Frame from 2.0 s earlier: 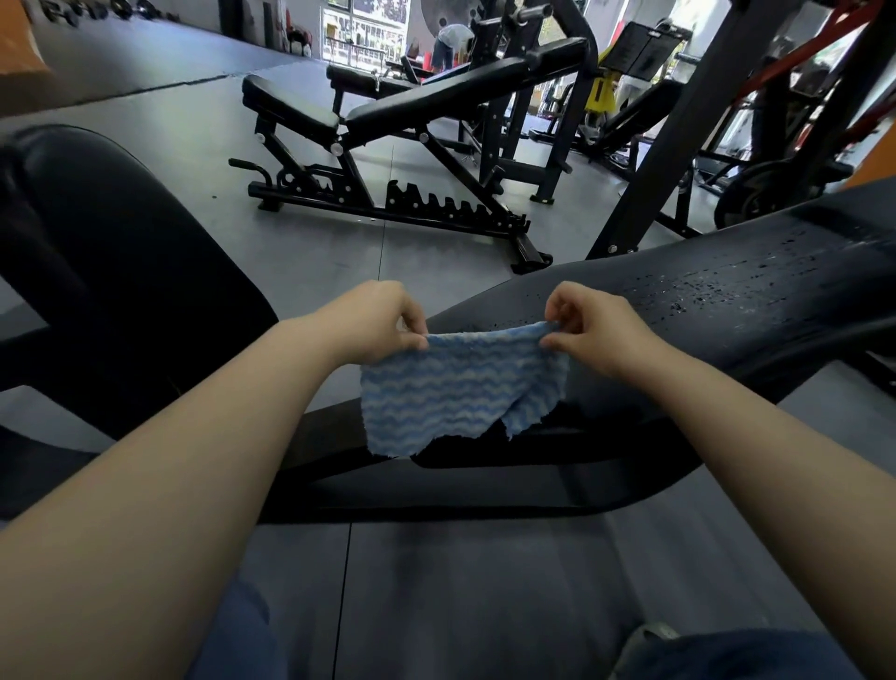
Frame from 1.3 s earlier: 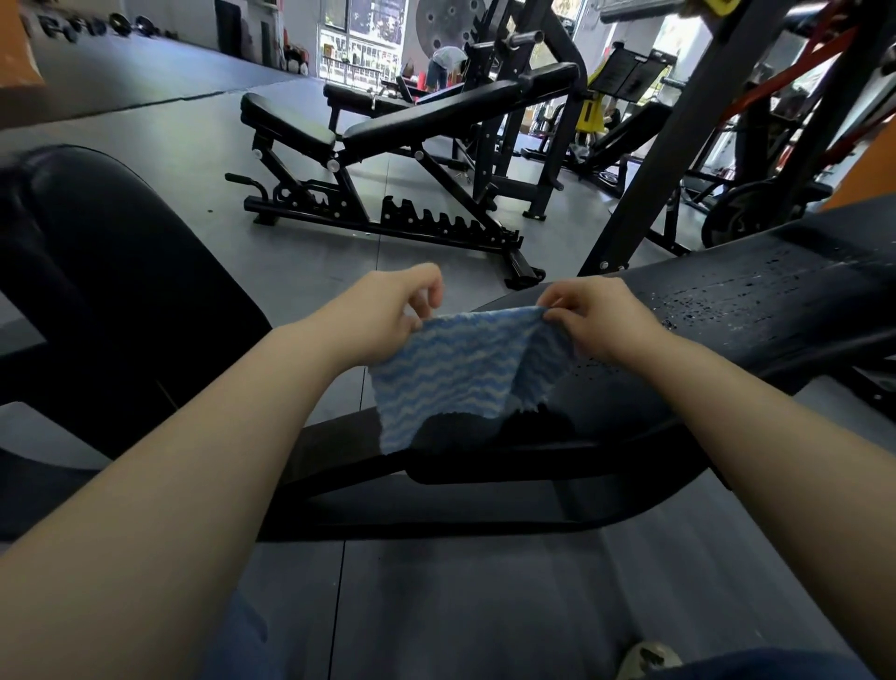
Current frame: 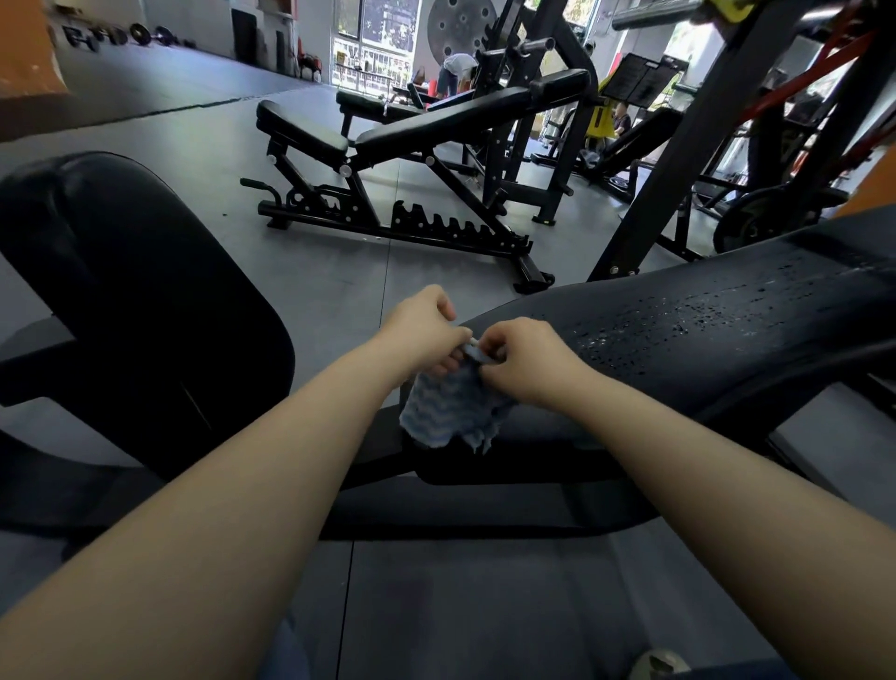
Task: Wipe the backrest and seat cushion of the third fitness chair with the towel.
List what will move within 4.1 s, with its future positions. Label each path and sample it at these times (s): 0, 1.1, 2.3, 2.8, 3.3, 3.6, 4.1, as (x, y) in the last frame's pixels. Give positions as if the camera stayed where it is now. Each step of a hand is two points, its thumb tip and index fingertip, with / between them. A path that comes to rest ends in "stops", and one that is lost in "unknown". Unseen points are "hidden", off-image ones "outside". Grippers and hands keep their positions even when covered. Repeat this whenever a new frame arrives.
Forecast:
blue and white wavy-striped towel: (454, 400) (481, 427) (456, 413) (450, 347) (476, 414) (520, 413) (525, 408)
left hand: (467, 326)/(455, 318) (490, 421)/(482, 388) (463, 396)/(451, 370) (458, 339)/(446, 322) (494, 408)/(483, 374) (542, 410)/(533, 377) (455, 429)/(472, 398)
right hand: (478, 364)/(483, 365) (538, 422)/(537, 420) (533, 435)/(542, 432) (532, 433)/(537, 422) (550, 417)/(539, 407) (554, 423)/(539, 400) (464, 411)/(484, 375)

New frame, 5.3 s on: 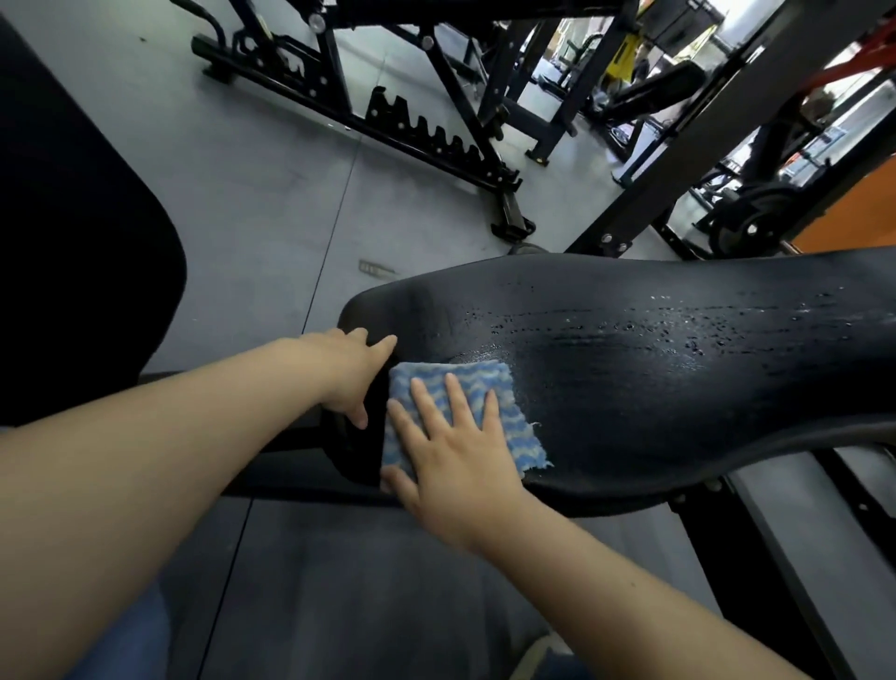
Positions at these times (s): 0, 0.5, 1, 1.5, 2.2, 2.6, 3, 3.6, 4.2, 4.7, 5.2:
blue and white wavy-striped towel: (459, 418) (433, 318) (545, 277) (489, 278) (461, 346) (536, 359) (415, 411) (410, 285) (465, 411) (515, 360) (499, 286)
left hand: (366, 424)/(395, 329) (368, 418)/(377, 305) (387, 398)/(409, 316) (382, 395)/(396, 302) (422, 305)/(432, 270) (398, 349)/(427, 327) (320, 346)/(359, 322) (341, 321)/(366, 294) (383, 365)/(402, 332) (489, 337)/(476, 294) (519, 301)/(508, 265)
right hand: (380, 459)/(389, 390) (368, 333)/(375, 296) (486, 271)/(506, 245) (424, 285)/(442, 252) (395, 373)/(390, 329) (469, 384)/(465, 338) (354, 483)/(330, 431) (347, 307)/(345, 284) (437, 450)/(395, 409) (554, 403)/(535, 360) (618, 416)/(594, 420)

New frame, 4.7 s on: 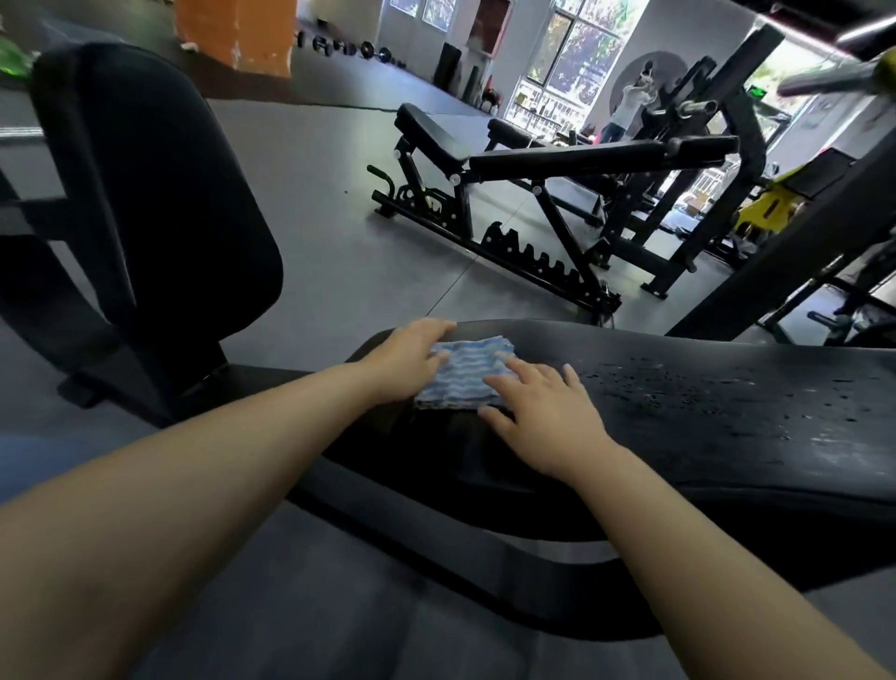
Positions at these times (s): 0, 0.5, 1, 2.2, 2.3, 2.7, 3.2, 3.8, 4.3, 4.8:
blue and white wavy-striped towel: (465, 373) (497, 337) (464, 338) (546, 338) (549, 330) (547, 333) (510, 420) (604, 429) (625, 430) (584, 364)
left hand: (448, 352)/(451, 322) (510, 349)/(512, 323) (471, 350)/(475, 325) (562, 349)/(567, 326) (566, 340)/(569, 320) (556, 347)/(564, 325) (528, 462)/(535, 412) (636, 468)/(658, 423) (569, 422)/(592, 404) (529, 416)/(523, 370)
right hand: (476, 404)/(480, 375) (534, 430)/(528, 444) (538, 429)/(531, 439) (538, 432)/(540, 439) (538, 432)/(541, 438) (540, 425)/(542, 429) (562, 423)/(543, 411) (662, 467)/(649, 431) (584, 421)/(611, 393) (538, 371)/(543, 339)

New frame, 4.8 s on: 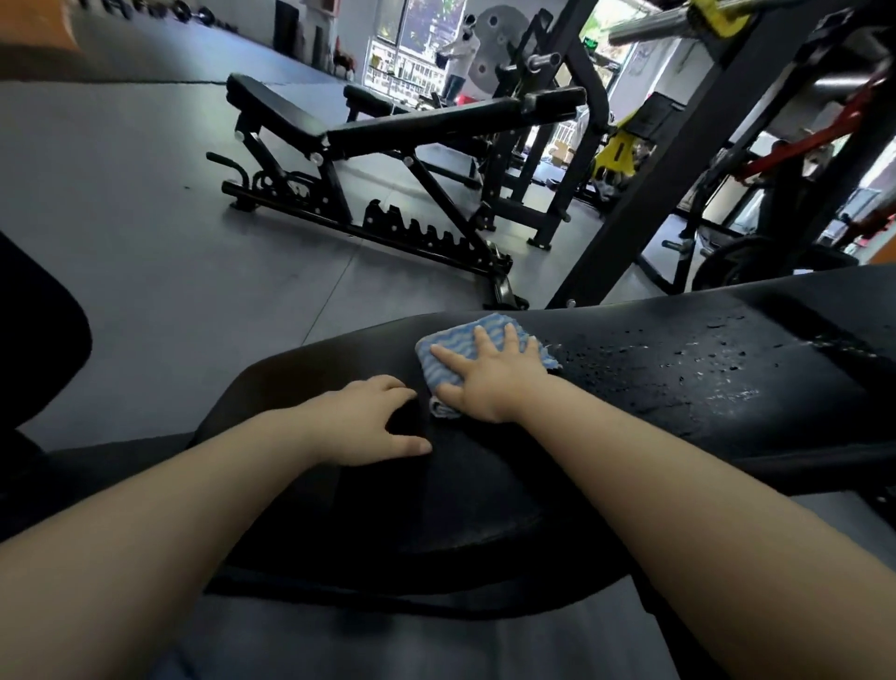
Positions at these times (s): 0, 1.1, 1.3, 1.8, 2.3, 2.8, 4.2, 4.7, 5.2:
blue and white wavy-striped towel: (483, 360) (456, 413) (493, 464) (660, 394) (566, 447) (535, 331) (621, 422) (635, 432) (686, 427)
left hand: (434, 441)/(420, 383) (406, 432)/(419, 368) (427, 441)/(452, 381) (511, 487)/(513, 395) (486, 419)/(488, 366) (503, 447)/(491, 387) (621, 484)/(591, 407) (548, 457)/(564, 435) (599, 459)/(614, 422)
right hand: (436, 381)/(436, 341) (413, 461)/(394, 409) (449, 512)/(418, 448) (609, 413)/(607, 360) (508, 480)/(503, 410) (488, 346)/(493, 314) (565, 445)/(562, 386) (570, 447)/(573, 387) (620, 438)/(629, 385)

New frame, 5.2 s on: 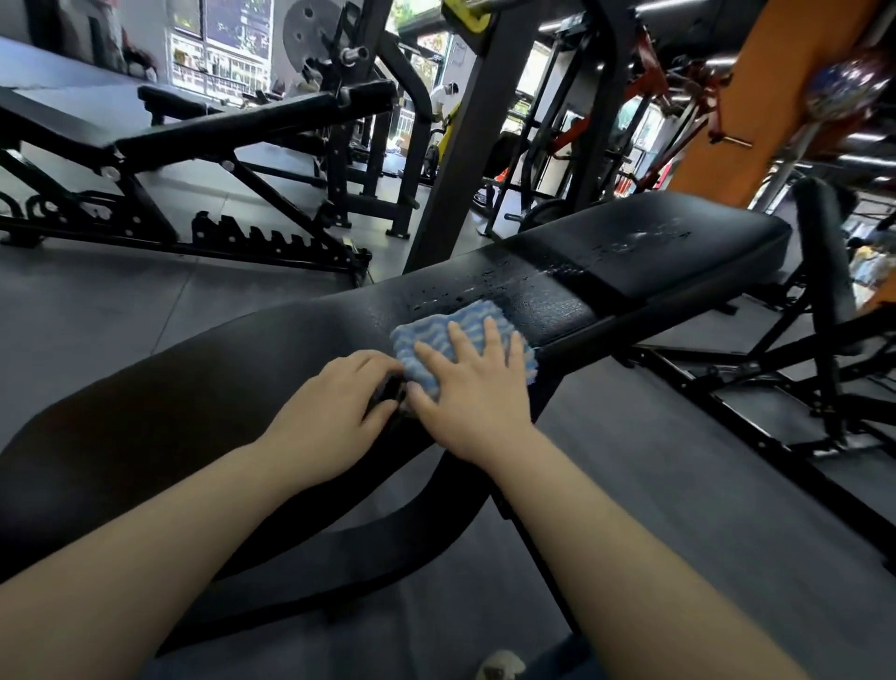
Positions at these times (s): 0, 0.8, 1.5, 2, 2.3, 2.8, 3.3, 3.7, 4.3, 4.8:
blue and white wavy-striped towel: (459, 353) (412, 352) (389, 293) (422, 362) (429, 310) (421, 283) (411, 369) (528, 328) (655, 278) (699, 248)
left hand: (394, 397)/(404, 364) (450, 340)/(424, 305) (410, 283)/(397, 267) (450, 359)/(447, 316) (451, 307)/(444, 276) (439, 277)/(432, 255) (430, 386)/(430, 336) (566, 348)/(564, 294) (639, 254)/(650, 242) (636, 279)/(647, 274)
right hand: (408, 375)/(416, 332) (478, 342)/(478, 342) (476, 343)/(475, 334) (495, 338)/(488, 330) (502, 336)/(499, 330) (500, 338)/(496, 328) (500, 342)/(497, 335) (590, 311)/(577, 296) (676, 271)/(666, 258) (668, 262)/(653, 243)

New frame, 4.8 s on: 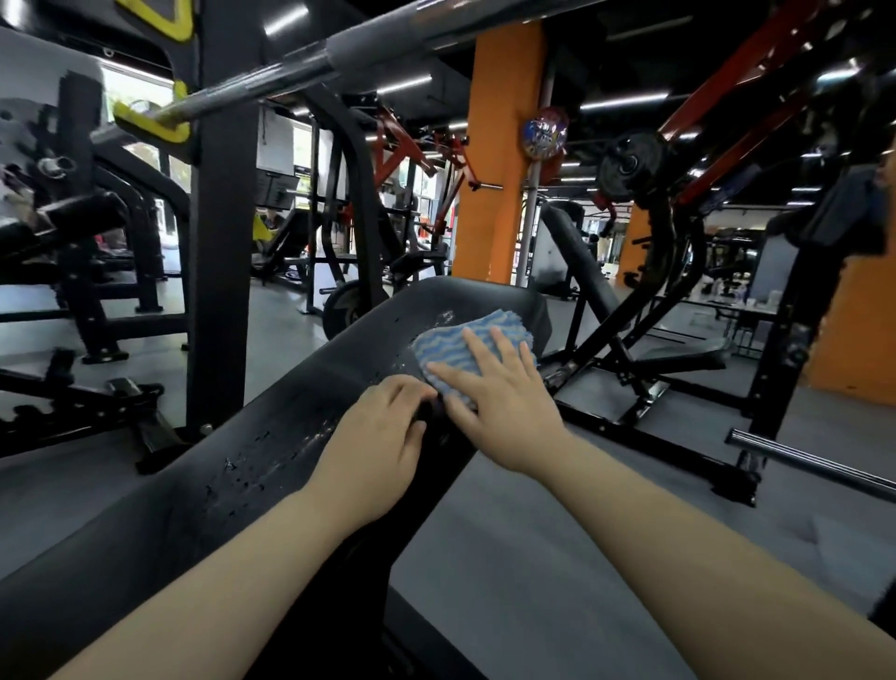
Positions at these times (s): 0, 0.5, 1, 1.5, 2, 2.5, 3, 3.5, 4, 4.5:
blue and white wavy-striped towel: (472, 358) (501, 358) (520, 297) (504, 311) (466, 284) (489, 313) (447, 287) (437, 286) (439, 289) (391, 328)
left hand: (419, 423)/(432, 403) (427, 402)/(438, 402) (452, 388)/(458, 375) (450, 391)/(458, 377) (450, 392)/(460, 374) (450, 394)/(458, 376) (448, 393)/(459, 376) (448, 391)/(460, 373) (448, 394)/(460, 377) (442, 395)/(459, 384)
right hand: (446, 386)/(428, 359) (459, 381)/(474, 336) (500, 306)/(499, 280) (486, 337)/(464, 313) (445, 285)/(442, 272) (468, 323)/(455, 294) (416, 301)/(409, 284) (421, 293)/(413, 278) (407, 294)/(403, 281) (366, 344)/(346, 336)

